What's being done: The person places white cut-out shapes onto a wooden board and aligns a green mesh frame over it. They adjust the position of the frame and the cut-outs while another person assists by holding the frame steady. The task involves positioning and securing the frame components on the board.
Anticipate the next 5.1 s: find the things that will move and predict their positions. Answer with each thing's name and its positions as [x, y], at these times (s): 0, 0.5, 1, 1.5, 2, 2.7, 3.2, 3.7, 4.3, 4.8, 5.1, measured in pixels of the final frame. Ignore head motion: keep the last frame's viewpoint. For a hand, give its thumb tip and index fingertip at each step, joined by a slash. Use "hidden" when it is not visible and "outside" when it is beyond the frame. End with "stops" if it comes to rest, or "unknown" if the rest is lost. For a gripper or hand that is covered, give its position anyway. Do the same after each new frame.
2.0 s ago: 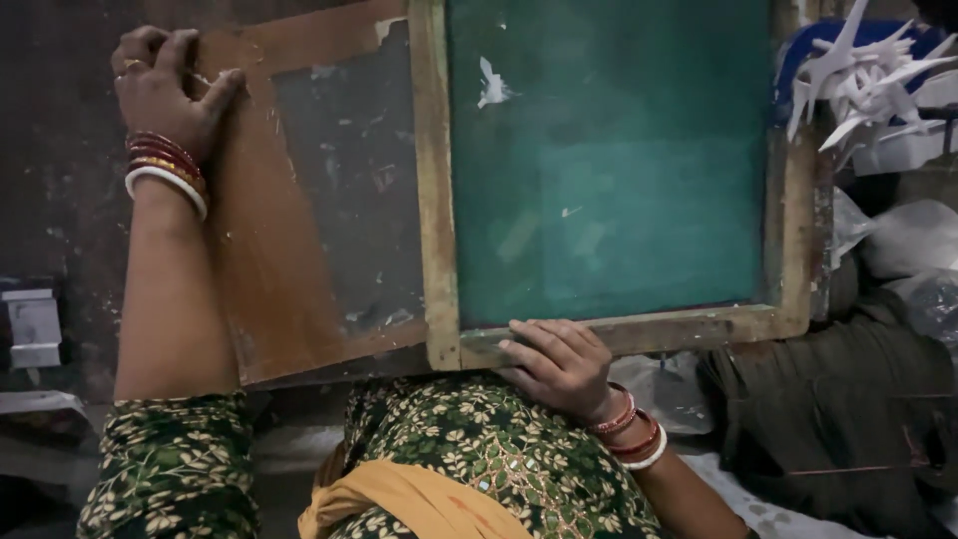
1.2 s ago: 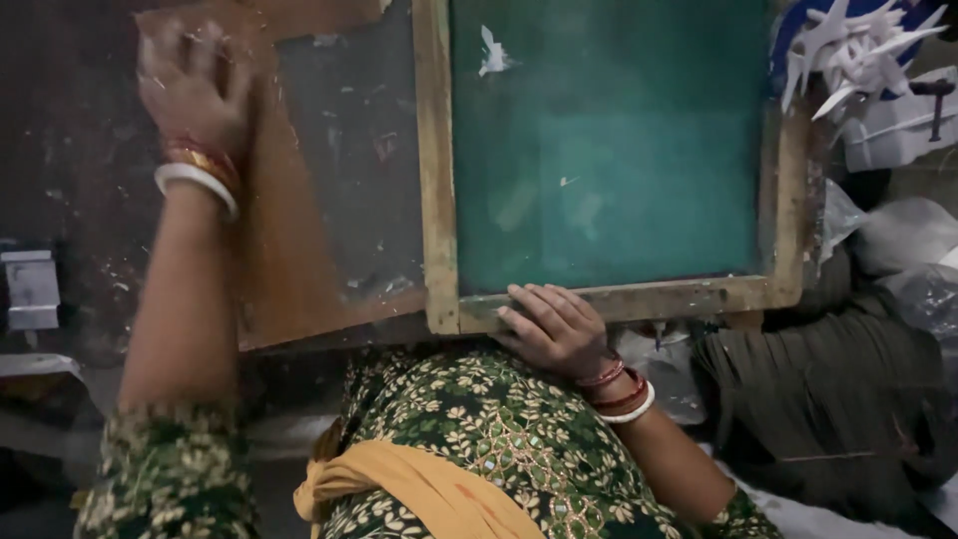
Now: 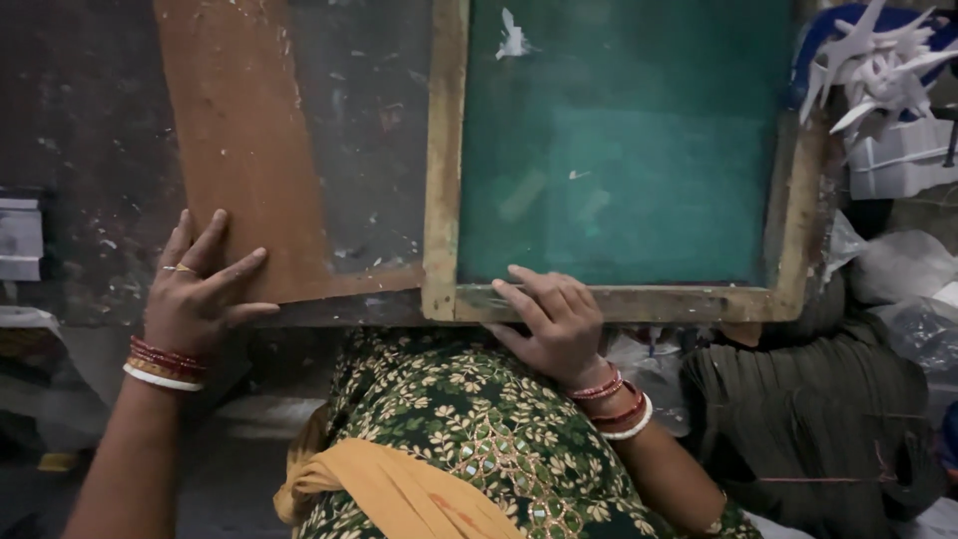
brown-bordered board with grey centre: [314, 135] [314, 139] [315, 146] [314, 150] [315, 148] [319, 150] [324, 146] [329, 149] [329, 153] [333, 139] [333, 139]
left hand: [272, 308]/[258, 254] [277, 297]/[234, 246] [230, 222]/[184, 176] [242, 116]/[167, 61] [241, 120]/[169, 57] [247, 126]/[175, 59] [250, 121]/[180, 53] [248, 115]/[184, 53] [238, 103]/[193, 72] [214, 116]/[195, 98] [210, 125]/[198, 110]

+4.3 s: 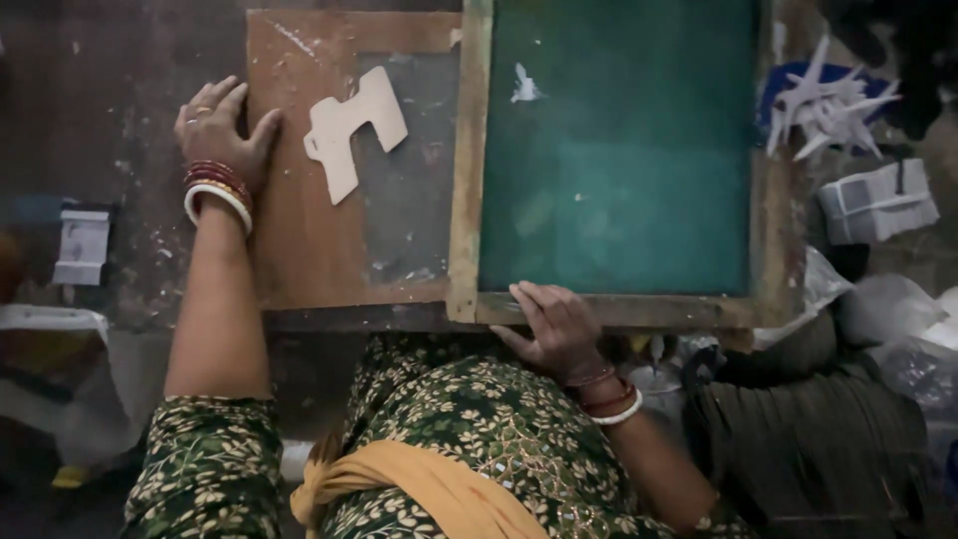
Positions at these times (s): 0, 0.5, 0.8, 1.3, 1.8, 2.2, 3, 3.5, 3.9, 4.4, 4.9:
green mesh screen in wooden frame: [620, 147] [629, 150] [628, 149] [660, 151] stops
left hand: [280, 116]/[242, 87] [257, 127]/[241, 110] [253, 135]/[242, 121] [251, 136]/[242, 120] [268, 245]/[245, 223] [251, 262]/[244, 243] [238, 272]/[246, 252] [244, 269]/[251, 248] [246, 267]/[252, 246] [244, 264]/[252, 242] [252, 259]/[257, 242]
right hand: [496, 323]/[517, 286] [496, 328]/[519, 289] [499, 329]/[518, 288] [610, 366]/[609, 362] [615, 337]/[606, 333] [608, 352]/[606, 331] [610, 348]/[606, 327] [610, 349]/[615, 331] [611, 347]/[616, 333] [606, 340]/[615, 326] [603, 329]/[613, 314]

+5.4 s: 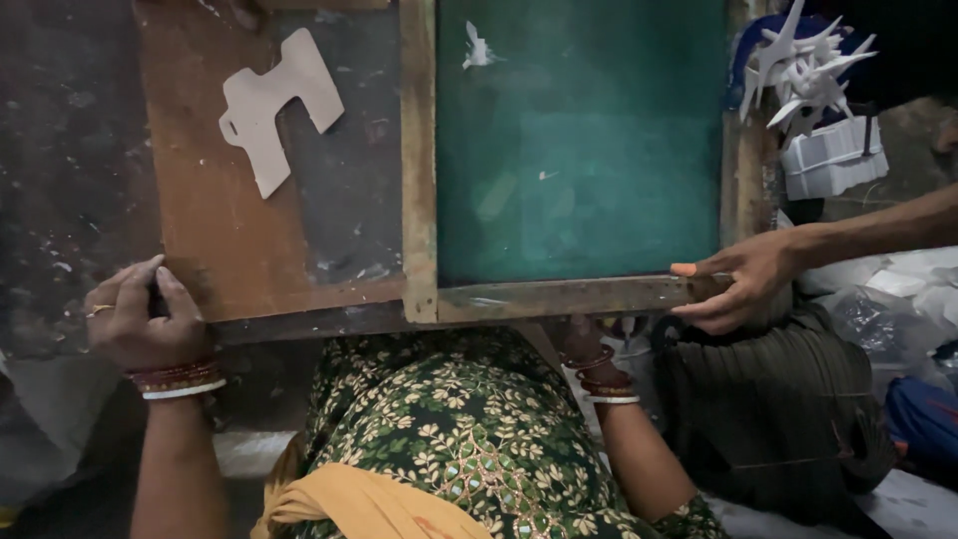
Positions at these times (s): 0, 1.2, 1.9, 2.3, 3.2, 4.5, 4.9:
left hand: [159, 293]/[159, 273] [149, 301]/[155, 282] [153, 310]/[155, 290] [336, 269]/[336, 251] [534, 238]/[550, 223] [168, 277]/[149, 268] [160, 289]/[161, 276]
right hand: [565, 311]/[574, 293] [567, 307]/[573, 291] [561, 306]/[561, 292] [553, 303]/[554, 292] [542, 307]/[545, 298] [539, 307]/[540, 286] [560, 297]/[559, 279]

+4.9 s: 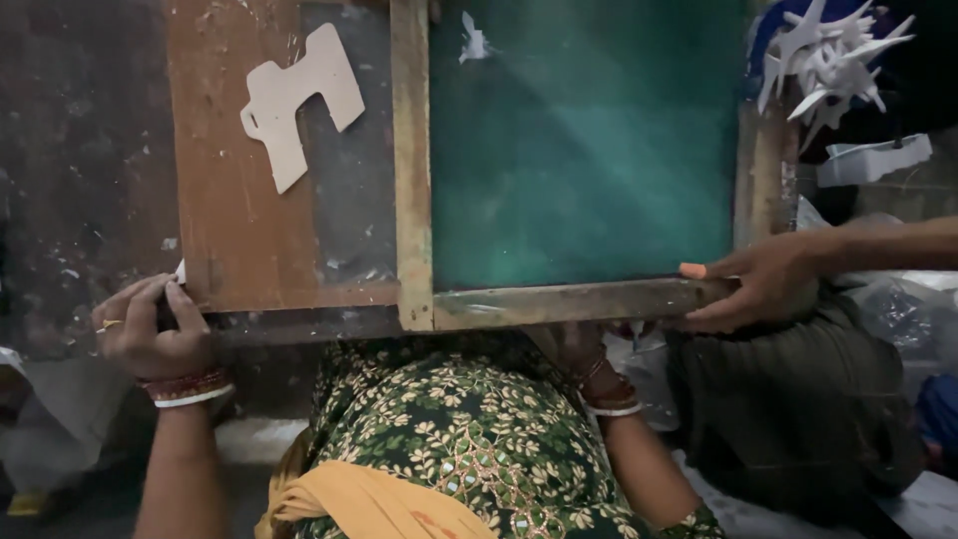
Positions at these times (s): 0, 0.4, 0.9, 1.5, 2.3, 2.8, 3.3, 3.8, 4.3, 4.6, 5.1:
left hand: [168, 302]/[170, 290] [161, 301]/[166, 292] [161, 303]/[165, 296] [189, 281]/[183, 279] [170, 292]/[177, 283] [168, 290]/[174, 289] [172, 290]/[178, 285] stops

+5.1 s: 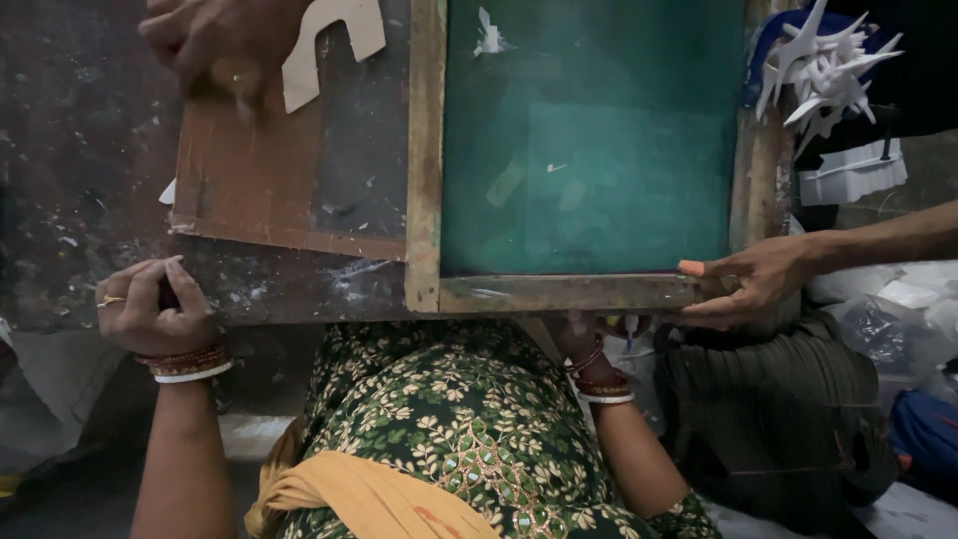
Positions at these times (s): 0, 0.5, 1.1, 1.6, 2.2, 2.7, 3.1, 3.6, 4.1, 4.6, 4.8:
right hand: [544, 310]/[556, 294] [553, 307]/[553, 294] [561, 304]/[554, 295] [553, 306]/[549, 295] [561, 301]/[553, 291] [551, 302]/[553, 295] [559, 301]/[551, 292] [554, 303]/[551, 291] [550, 305]/[553, 293] [550, 303]/[551, 295] [568, 299]/[551, 291]

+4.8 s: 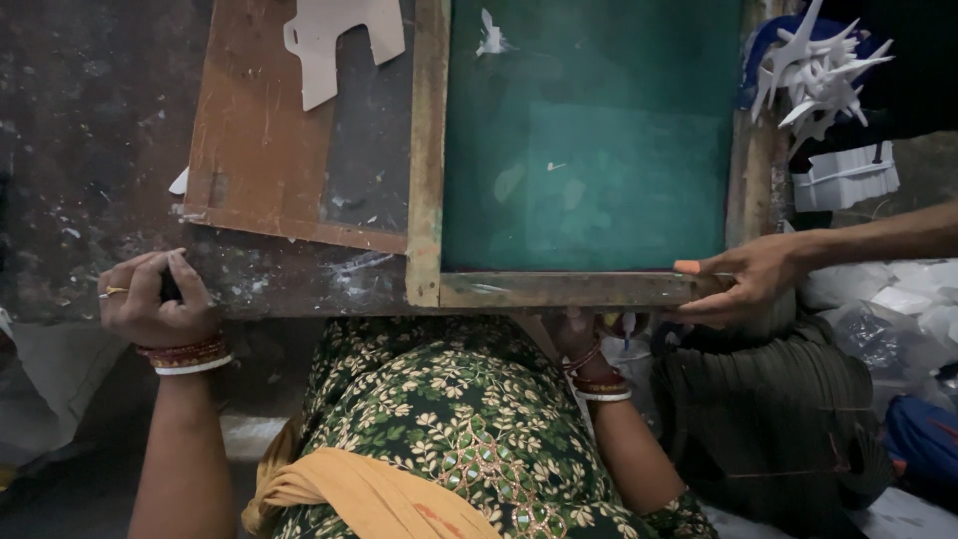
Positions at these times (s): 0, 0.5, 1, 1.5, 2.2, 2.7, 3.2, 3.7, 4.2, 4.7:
left hand: [169, 274]/[176, 261] [169, 272]/[174, 262] [170, 272]/[176, 261] [167, 277]/[172, 269] [169, 281]/[173, 271] [207, 252]/[204, 256] [542, 226]/[553, 211] [557, 254]/[568, 236] [375, 265]/[353, 277] [396, 287]/[371, 298]
right hand: [567, 300]/[550, 292] [554, 300]/[544, 291] [559, 304]/[551, 295] [536, 311]/[544, 296] [566, 304]/[539, 298] [560, 297]/[533, 289] [553, 292]/[536, 287] [549, 288]/[538, 281] [550, 299]/[548, 294] [521, 295]/[507, 300]

